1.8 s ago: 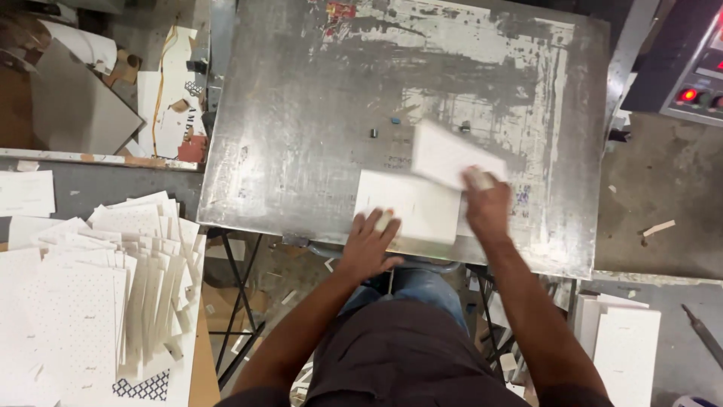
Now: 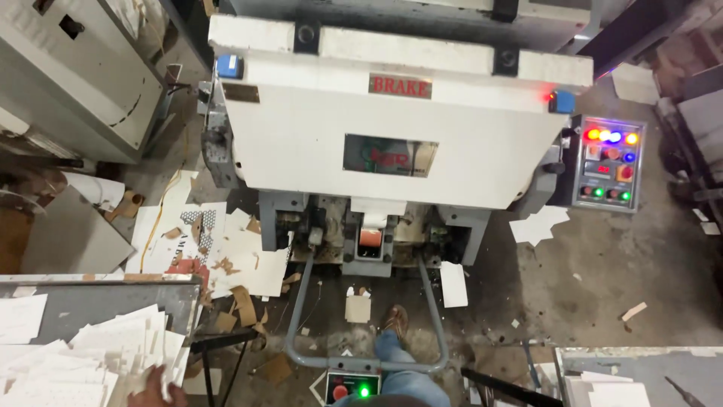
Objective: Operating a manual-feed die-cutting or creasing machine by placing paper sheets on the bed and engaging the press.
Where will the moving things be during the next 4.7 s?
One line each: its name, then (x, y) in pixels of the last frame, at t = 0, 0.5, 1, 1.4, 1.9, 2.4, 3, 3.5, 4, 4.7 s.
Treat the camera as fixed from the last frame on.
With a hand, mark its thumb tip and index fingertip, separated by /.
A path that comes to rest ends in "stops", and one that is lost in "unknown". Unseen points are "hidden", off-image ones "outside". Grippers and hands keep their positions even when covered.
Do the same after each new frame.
white dotted paper sheet: hidden hidden hidden (396, 198) (371, 290) (253, 302) hidden hidden hidden hidden
white dotted paper sheet: (616, 396) (646, 365) (685, 326) (526, 182) (398, 213) (392, 211) (396, 169) hidden hidden (405, 119)
white dotted paper sheet: hidden hidden (623, 385) (623, 385) (623, 385) (623, 385) (623, 385) (623, 385) outside (669, 238)
left hand: (173, 386)/(159, 363) (247, 325)/(246, 307) (338, 236)/(345, 220) (395, 233)/(391, 206) (345, 312)/(355, 294) (220, 331)/(230, 305) unknown

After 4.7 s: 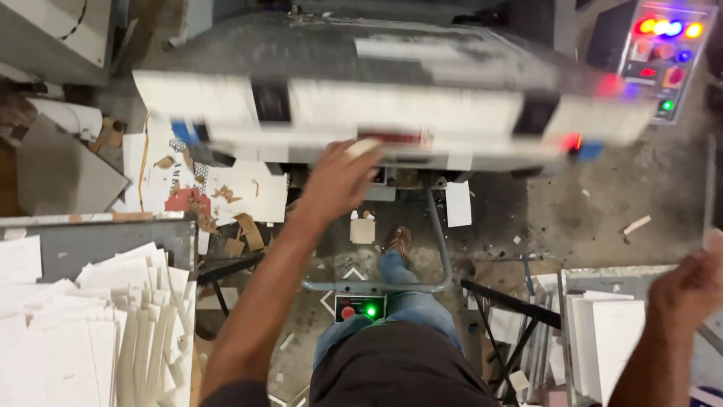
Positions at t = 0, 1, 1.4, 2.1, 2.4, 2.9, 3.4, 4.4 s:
white dotted paper sheet: (409, 50) (336, 263) (160, 280) (62, 364) (57, 372) hidden hidden hidden
white dotted paper sheet: (711, 192) (393, 171) (395, 172) (401, 40) hidden hidden hidden (367, 244)
white dotted paper sheet: (618, 345) (618, 345) (618, 345) (618, 345) (618, 345) (619, 332) (667, 320) (389, 159)
left hand: (372, 176)/(379, 153) (323, 281)/(334, 265) (129, 326)/(135, 301) (96, 392)/(67, 385) (134, 334)/(123, 321) (203, 275)/(196, 254) (285, 215)/(292, 195) (342, 272)/(354, 251)
right hand: (700, 257)/(686, 251) (401, 195)/(393, 182) (394, 200)/(391, 179) (541, 182)/(562, 162) (568, 315)/(635, 316) (601, 355)/(603, 365) (646, 354)/(650, 357) (408, 193)/(398, 179)

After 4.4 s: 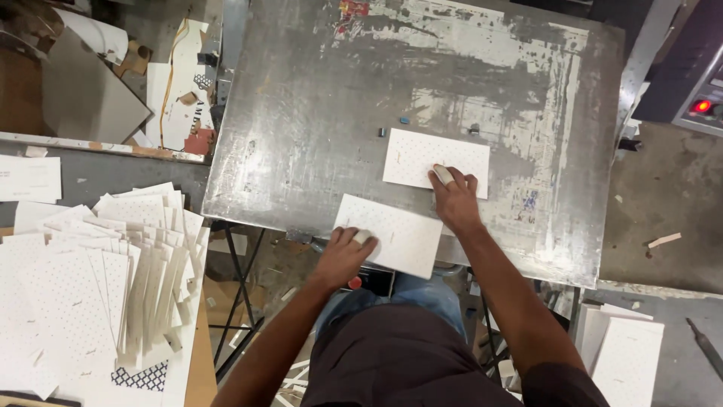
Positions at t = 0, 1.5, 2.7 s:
white dotted paper sheet: (387, 235) (62, 311) hidden
white dotted paper sheet: (628, 362) (628, 362) (699, 356)
left hand: (358, 259)/(373, 240) (137, 290)/(124, 285) (356, 179)/(368, 161)
right hand: (440, 189)/(433, 173) (570, 321)/(631, 332) (674, 377)/(669, 377)

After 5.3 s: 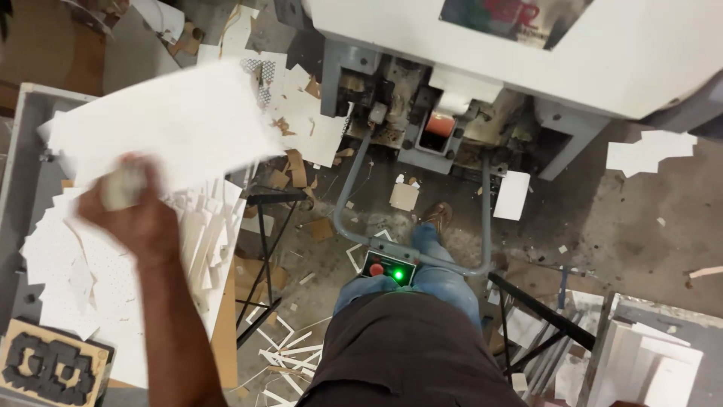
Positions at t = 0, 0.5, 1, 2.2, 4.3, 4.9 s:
white dotted paper sheet: (164, 127) (101, 260) (106, 261) (106, 261) hidden hidden
white dotted paper sheet: (669, 382) hidden hidden (462, 139) hidden (485, 127)
white dotted paper sheet: hidden hidden (646, 388) (646, 388) hidden outside
left hand: (144, 181)/(141, 168) (135, 296)/(124, 281) (269, 178)/(273, 150) (354, 242)/(371, 229) (302, 198)/(303, 184) (463, 185)/(467, 146)

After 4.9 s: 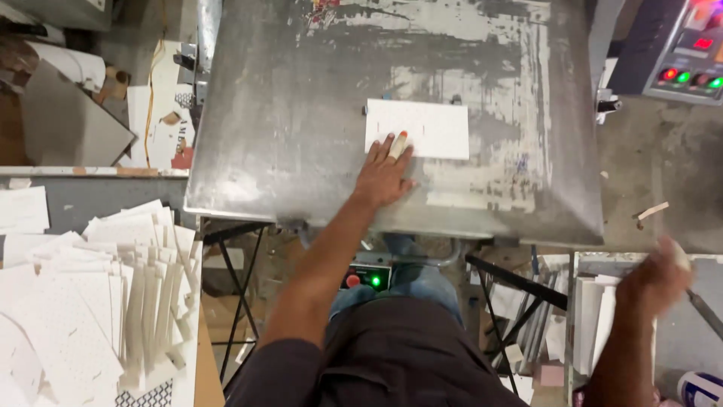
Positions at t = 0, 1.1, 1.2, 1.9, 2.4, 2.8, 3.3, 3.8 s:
white dotted paper sheet: (417, 129) (194, 234) (110, 260) (55, 324) (65, 324) hidden hidden hidden
white dotted paper sheet: (661, 220) (408, 153) (408, 154) hidden hidden hidden (424, 26) (410, 160)
white dotted paper sheet: hidden (615, 334) (615, 334) (615, 334) (626, 331) (627, 328) (680, 323) (531, 139)
left hand: (414, 185)/(410, 147) (158, 275)/(170, 254) (81, 314)/(93, 299) (102, 362)/(78, 352) (175, 278)/(168, 259) (222, 237)/(221, 219) (339, 186)/(353, 168) (407, 221)/(395, 180)
right hand: (655, 256)/(652, 247) (415, 181)/(405, 164) (411, 185)/(403, 161) (482, 110)/(494, 88) (578, 334)/(620, 348) (595, 356)/(610, 366) (669, 358)/(659, 368) (554, 181)/(549, 173)

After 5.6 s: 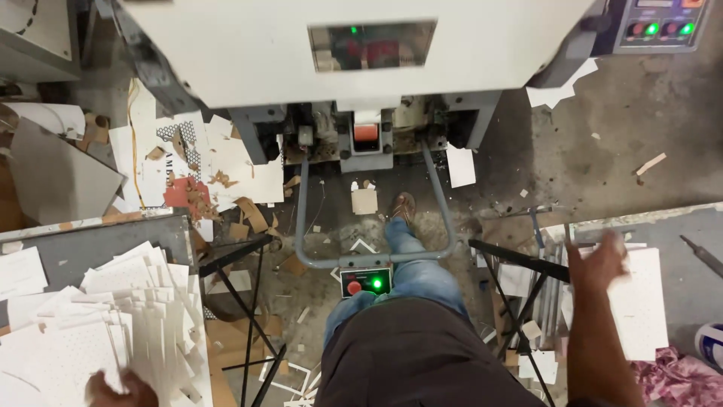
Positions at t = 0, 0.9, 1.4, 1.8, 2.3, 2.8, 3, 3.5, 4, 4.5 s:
white dotted paper sheet: hidden hidden (381, 89) (385, 184) (337, 237) (192, 254) (42, 322) (65, 382) (71, 365) hidden
white dotted paper sheet: (636, 303) (657, 293) (654, 142) (436, 117) (383, 142) (385, 146) (378, 111) hidden hidden hidden
white dotted paper sheet: hidden hidden hidden (613, 289) (613, 289) (613, 289) (613, 289) (613, 289) (638, 292) (674, 289)
right hand: (565, 243)/(608, 229) (656, 320)/(656, 337) (664, 192)/(662, 183) (461, 148)/(449, 137) (399, 170)/(387, 157) (383, 167)/(386, 136) (385, 131)/(389, 100) (517, 177)/(534, 156) (604, 316)/(621, 316) (681, 306)/(669, 327)

